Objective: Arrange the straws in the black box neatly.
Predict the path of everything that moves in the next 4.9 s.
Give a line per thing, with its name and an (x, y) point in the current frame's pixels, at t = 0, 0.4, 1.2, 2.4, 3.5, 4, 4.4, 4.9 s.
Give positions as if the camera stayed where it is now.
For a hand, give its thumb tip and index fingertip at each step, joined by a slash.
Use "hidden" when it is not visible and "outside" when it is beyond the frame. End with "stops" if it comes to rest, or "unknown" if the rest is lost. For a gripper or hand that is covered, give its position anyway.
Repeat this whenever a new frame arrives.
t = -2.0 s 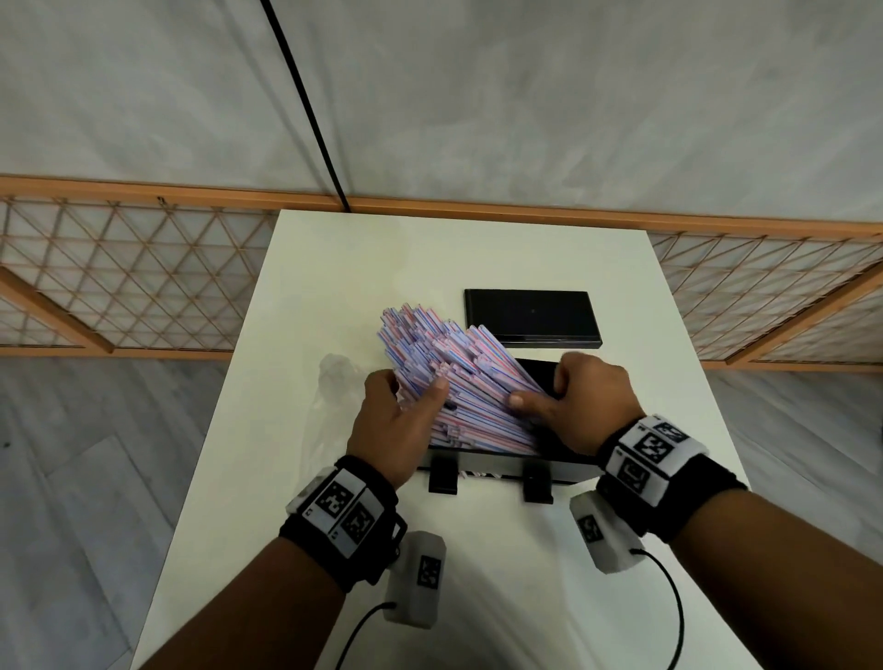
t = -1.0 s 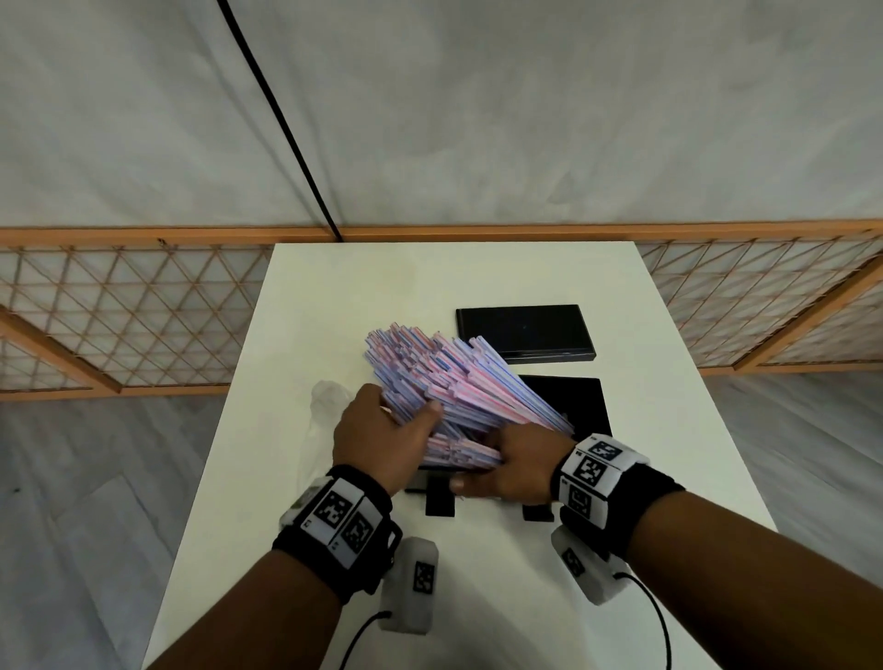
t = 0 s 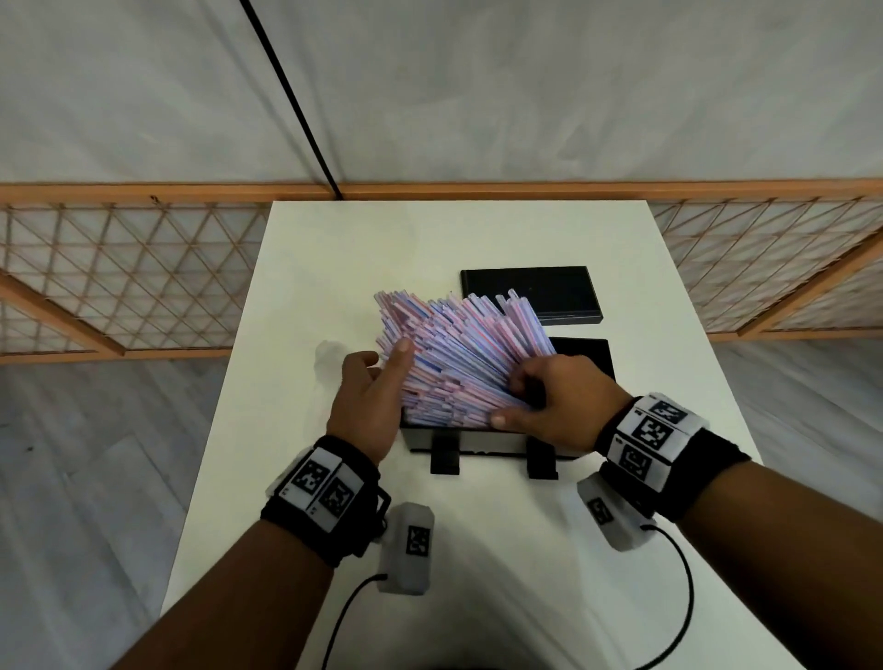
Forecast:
left hand: (408, 329)/(390, 354) (421, 329)/(400, 342) (430, 329)/(412, 332) (431, 346)/(418, 349) (429, 336)/(420, 346) (435, 339)/(419, 338) (442, 335)/(410, 333) (427, 328)/(377, 331)
right hand: (492, 419)/(517, 399) (482, 443)/(493, 425) (456, 448)/(461, 406) (498, 460)/(499, 435) (460, 468)/(484, 444) (457, 469)/(456, 424) (440, 456)/(432, 416) (433, 450)/(476, 437)

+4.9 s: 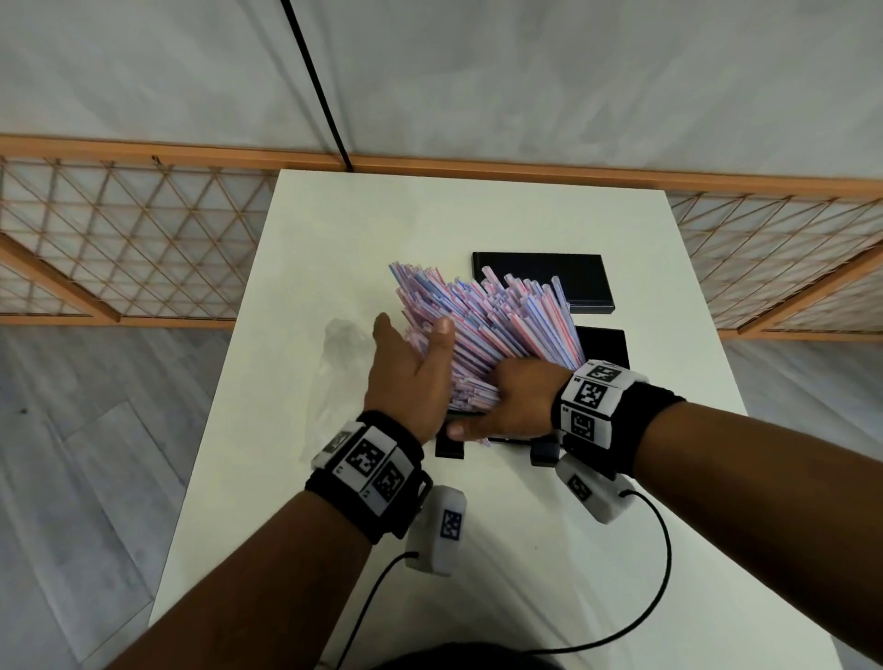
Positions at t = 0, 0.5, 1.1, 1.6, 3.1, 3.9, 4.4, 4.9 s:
left hand: (447, 310)/(391, 311) (411, 291)/(384, 304) (430, 318)/(373, 293) (436, 322)/(403, 329) (467, 329)/(428, 330) (420, 302)/(383, 291) (382, 277)/(357, 275) (420, 293)/(393, 301)
right hand: (446, 434)/(487, 423) (457, 447)/(460, 404) (433, 432)/(454, 407) (492, 458)/(504, 428) (461, 438)/(443, 376) (440, 425)/(462, 401) (452, 424)/(494, 413) (452, 439)/(490, 422)

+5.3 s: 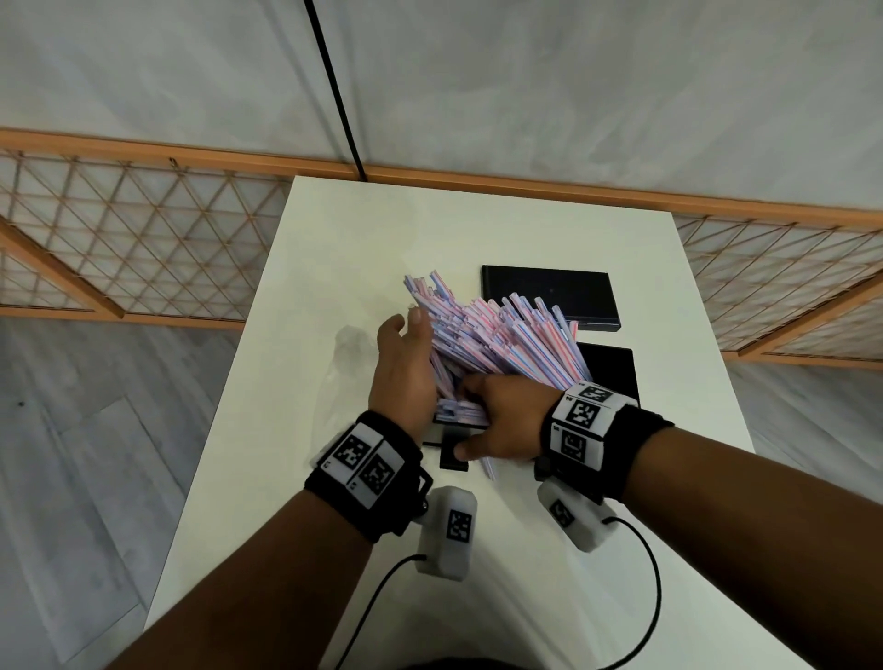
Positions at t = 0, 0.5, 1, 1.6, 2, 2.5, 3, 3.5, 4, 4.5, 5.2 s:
bunch of pink and blue striped straws: (497, 347) (496, 345) (500, 343) (505, 351) (505, 369) (504, 380) (501, 374) (507, 364) (509, 359) (494, 351) (500, 372)
left hand: (423, 298)/(413, 321) (419, 309)/(389, 271) (412, 296)/(403, 262) (422, 307)/(397, 326) (460, 323)/(425, 331) (455, 326)/(426, 348) (447, 338)/(433, 351) (450, 341)/(432, 345) (461, 338)/(428, 341) (448, 317)/(382, 304) (442, 337)/(400, 341)
right hand: (453, 455)/(460, 415) (436, 441)/(447, 400) (427, 440)/(447, 394) (491, 437)/(491, 412) (560, 458)/(558, 457) (516, 482)/(545, 463) (511, 489)/(535, 471) (506, 499)/(484, 419) (486, 492)/(467, 416) (458, 464)/(468, 429) (497, 469)/(503, 443)

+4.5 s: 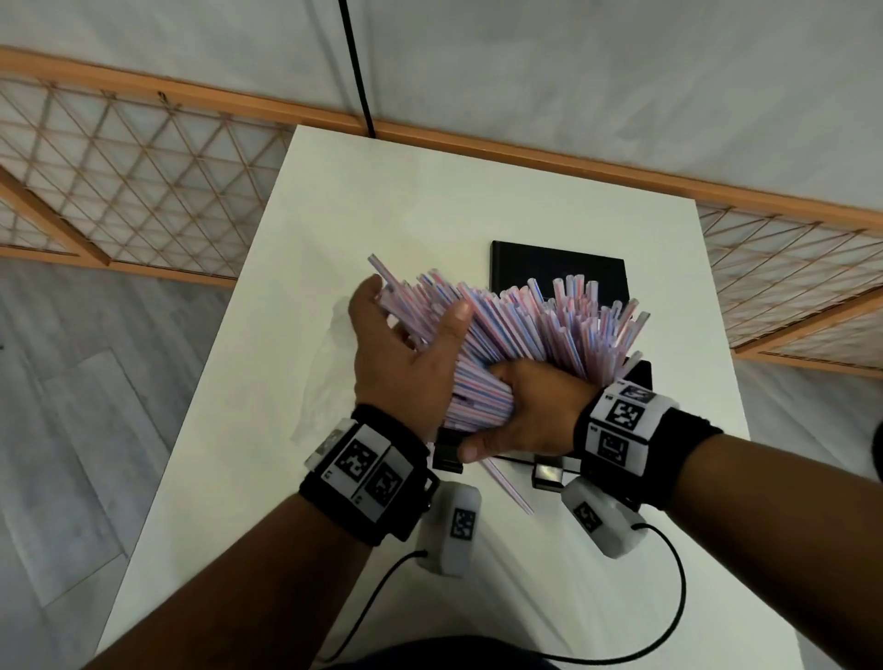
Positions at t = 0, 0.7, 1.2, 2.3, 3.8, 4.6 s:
bunch of pink and blue striped straws: (506, 338) (509, 360) (489, 361) (487, 363) (518, 386) (501, 383)
small bunch of pink striped straws: (506, 483) (506, 483) (506, 483) (506, 483) (506, 475) (584, 350)
left hand: (460, 298)/(387, 276) (451, 318)/(403, 317) (453, 313)/(426, 318) (487, 314)/(424, 302) (523, 403)/(445, 337) (450, 317)/(450, 325)
right hand: (458, 455)/(469, 417) (499, 465)/(507, 436) (515, 406)/(542, 361) (481, 407)/(518, 340) (503, 491)/(513, 485) (580, 398)/(589, 412)

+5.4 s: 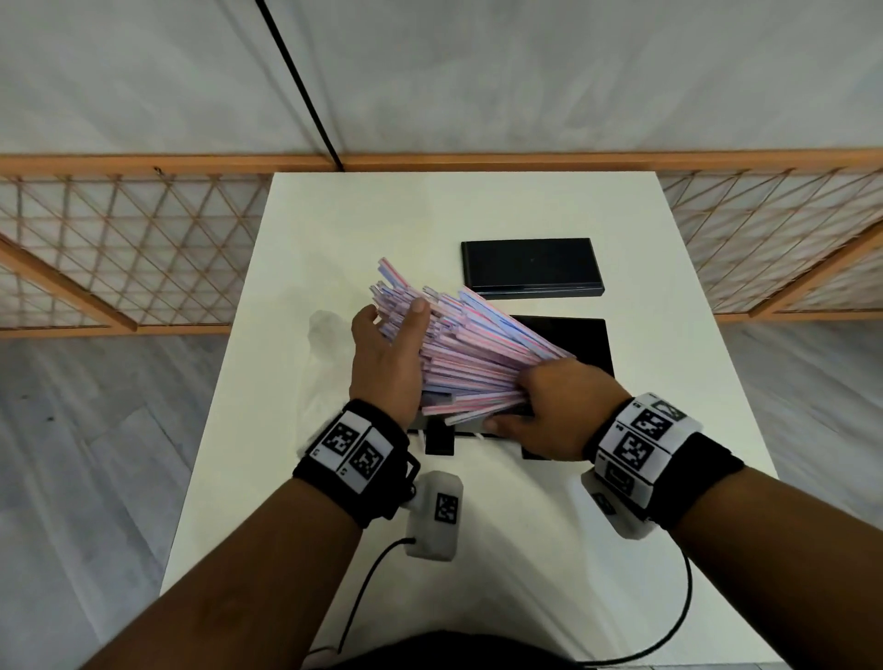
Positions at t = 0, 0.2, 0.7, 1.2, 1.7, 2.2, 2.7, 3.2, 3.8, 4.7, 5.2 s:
bunch of pink and blue striped straws: (465, 348) (458, 342) (456, 347) (460, 343) (459, 340) (461, 334) (464, 330) (463, 327) (461, 323) (459, 326) (462, 337)
left hand: (422, 294)/(385, 303) (423, 301)/(394, 304) (416, 304)/(378, 306) (415, 305)/(396, 303) (408, 305)/(397, 306) (411, 306)/(394, 313) (406, 310)/(383, 323) (393, 278)/(356, 297) (411, 296)/(402, 312) (426, 306)/(415, 302) (417, 311)/(416, 321)
right hand: (484, 419)/(518, 405) (472, 402)/(518, 410) (490, 392)/(514, 378) (473, 419)/(497, 397) (473, 409)/(508, 413) (447, 414)/(484, 415) (454, 437)/(461, 402) (453, 444)/(456, 392) (452, 444)/(453, 397) (425, 428)/(458, 398) (497, 434)/(510, 419)

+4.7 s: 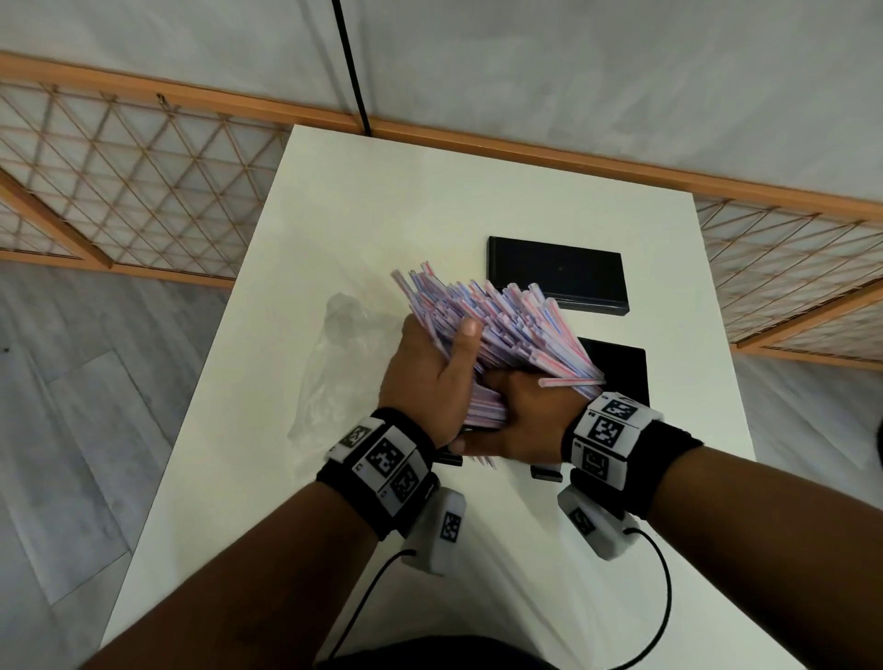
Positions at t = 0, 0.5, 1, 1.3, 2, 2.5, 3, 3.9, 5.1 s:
left hand: (475, 317)/(452, 305) (468, 324)/(453, 326) (472, 328)/(457, 340) (465, 326)/(451, 337) (469, 305)/(440, 304) (419, 262)/(389, 264) (378, 276)/(404, 277) (417, 300)/(441, 308) (389, 287)/(404, 288)
right hand: (450, 445)/(482, 413) (522, 459)/(536, 444) (490, 464)/(500, 416) (476, 468)/(497, 435) (480, 462)/(471, 402) (461, 454)/(465, 398) (456, 442)/(492, 420) (457, 456)/(458, 419) (438, 431)/(473, 403)

